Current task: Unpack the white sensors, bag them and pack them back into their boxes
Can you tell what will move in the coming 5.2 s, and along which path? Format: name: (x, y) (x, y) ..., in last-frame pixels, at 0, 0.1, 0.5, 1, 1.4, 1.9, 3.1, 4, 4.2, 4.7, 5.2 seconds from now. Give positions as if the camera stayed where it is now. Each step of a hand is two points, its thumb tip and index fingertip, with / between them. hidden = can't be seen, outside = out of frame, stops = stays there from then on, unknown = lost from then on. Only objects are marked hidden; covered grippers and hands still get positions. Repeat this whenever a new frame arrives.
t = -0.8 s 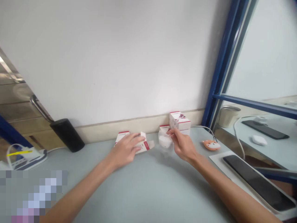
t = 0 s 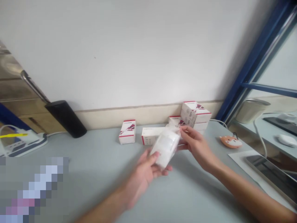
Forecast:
white motion sensor: (165, 149) (158, 156) (154, 153) (148, 157) (149, 158) (148, 157) (149, 165) (153, 175) (152, 176) (149, 170) (144, 167)
clear plastic bag: (167, 146) (166, 147) (180, 91) (163, 123) (159, 122) stops
left hand: (158, 154)/(161, 146) (153, 151)/(161, 152) (147, 147)/(154, 147) (143, 146)/(154, 146) (144, 151)/(151, 150) (142, 149)/(150, 146) (142, 159)/(155, 159) (144, 169)/(158, 167) (145, 169)/(158, 167) (142, 161)/(158, 164) (138, 158)/(154, 161)
right hand: (179, 129)/(178, 134) (173, 134)/(173, 139) (183, 84)/(181, 87) (172, 120)/(167, 116) (162, 137)/(159, 143) (164, 138)/(163, 147) (203, 114)/(199, 125) unknown

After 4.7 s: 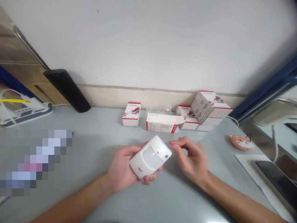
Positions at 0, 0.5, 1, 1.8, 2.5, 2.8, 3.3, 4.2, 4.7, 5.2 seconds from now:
white motion sensor: (150, 157) (145, 153) (140, 141) (140, 145) (147, 154) (146, 154) (147, 152) (149, 156) (149, 156) (149, 158)
clear plastic bag: (166, 110) (166, 110) (163, 109) (162, 100) (174, 127) (179, 125) (172, 129) (176, 123) (175, 123) (175, 121)
left hand: (144, 148)/(160, 152) (140, 144)/(157, 149) (134, 137)/(146, 135) (135, 139)/(148, 139) (140, 147)/(156, 148) (140, 147)/(156, 149) (140, 147)/(157, 150) (141, 150)/(161, 155) (141, 151)/(163, 155) (142, 153)/(161, 157)
right hand: (173, 145)/(171, 150) (169, 147)/(163, 135) (166, 111)/(163, 109) (174, 100)/(173, 102) (189, 124)/(188, 125) (194, 120)/(193, 121) (187, 126)/(184, 127) (171, 143)/(168, 137) (170, 145)/(167, 138) (180, 132)/(178, 133)

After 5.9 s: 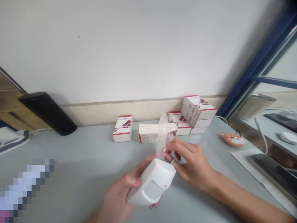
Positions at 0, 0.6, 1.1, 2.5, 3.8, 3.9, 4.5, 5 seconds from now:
white motion sensor: (152, 183) (145, 171) (146, 168) (145, 156) (158, 149) (158, 148) (143, 143) (146, 145)
clear plastic bag: (162, 136) (159, 134) (163, 134) (145, 155) (158, 148) (158, 147) (146, 144) (149, 146)
left hand: (140, 178)/(158, 159) (137, 169)/(152, 155) (140, 166)/(143, 148) unknown
right hand: (167, 154)/(165, 153) (171, 150)/(169, 150) (164, 157)/(161, 155) (161, 163)/(156, 155) (158, 168)/(154, 146) (158, 170)/(153, 146) (165, 148)/(162, 145) (177, 141)/(176, 139)

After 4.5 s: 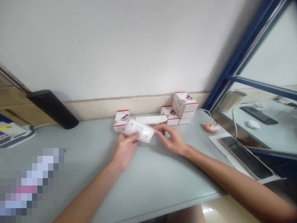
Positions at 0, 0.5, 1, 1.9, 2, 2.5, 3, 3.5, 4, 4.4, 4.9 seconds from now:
white motion sensor: (139, 131) (141, 132) (140, 131) (149, 137) (152, 142) (149, 139) (149, 140) (145, 136) (147, 142) (149, 145) (151, 134)
clear plastic bag: (141, 131) (144, 133) (144, 131) (149, 136) (152, 140) (150, 138) (150, 139) (145, 137) (146, 142) (147, 147) (150, 134)
left hand: (139, 132)/(135, 125) (138, 131)/(132, 124) (137, 130)/(133, 122) (152, 148)/(143, 129) (151, 152)/(151, 134) (149, 146)/(150, 130) (149, 151)/(152, 139) (145, 141)/(140, 131) (143, 133)/(143, 134) (144, 136)/(148, 132) (144, 137)/(145, 131)
right hand: (156, 133)/(154, 132) (166, 128)/(165, 127) (161, 132)/(162, 134) (163, 130)/(163, 132) (162, 132)/(162, 134) (159, 130)/(160, 133) (155, 131)/(157, 133) (159, 126)/(162, 132) (156, 128)/(159, 135) (155, 129)/(158, 136) (159, 128)/(163, 135)

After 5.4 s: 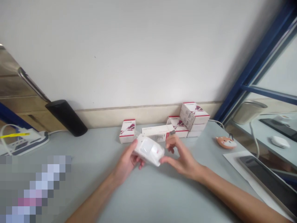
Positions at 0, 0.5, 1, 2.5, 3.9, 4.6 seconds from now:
white and red sensor box: (156, 133) (156, 133) (157, 132) (159, 157) (148, 143) (137, 128)
white motion sensor: (149, 150) (162, 156) (183, 125) hidden hidden hidden
clear plastic bag: (148, 149) (162, 156) (183, 125) hidden hidden hidden
left hand: (138, 141)/(144, 153) (166, 153)/(164, 152) (155, 136)/(153, 125) (155, 165)/(153, 153) (130, 143)/(133, 134) (127, 141)/(129, 133)
right hand: (161, 162)/(165, 149) (160, 167)/(155, 143) (175, 131)/(187, 114) (171, 147)/(173, 131) (157, 161)/(151, 146) (140, 140)/(132, 131)

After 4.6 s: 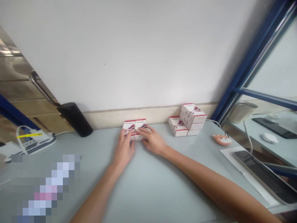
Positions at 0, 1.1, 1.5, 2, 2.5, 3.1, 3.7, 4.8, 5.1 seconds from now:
white and red sensor box: (178, 126) (164, 129) (158, 144) (157, 144) (156, 144) (155, 146) (165, 155) (151, 147) (151, 145)
left hand: (132, 140)/(134, 132) (150, 144)/(146, 133) (159, 155)/(151, 137) (158, 153)/(148, 134) (156, 151)/(150, 134) (156, 152)/(150, 135) (157, 161)/(170, 160) (151, 158)/(147, 154) (150, 151)/(155, 156)
right hand: (144, 139)/(137, 131) (166, 131)/(164, 128) (163, 145)/(160, 132) (168, 139)/(163, 132) (170, 136)/(163, 133) (166, 135)/(161, 135) (161, 135)/(160, 142) (166, 144)/(164, 142) (160, 142)/(157, 141)

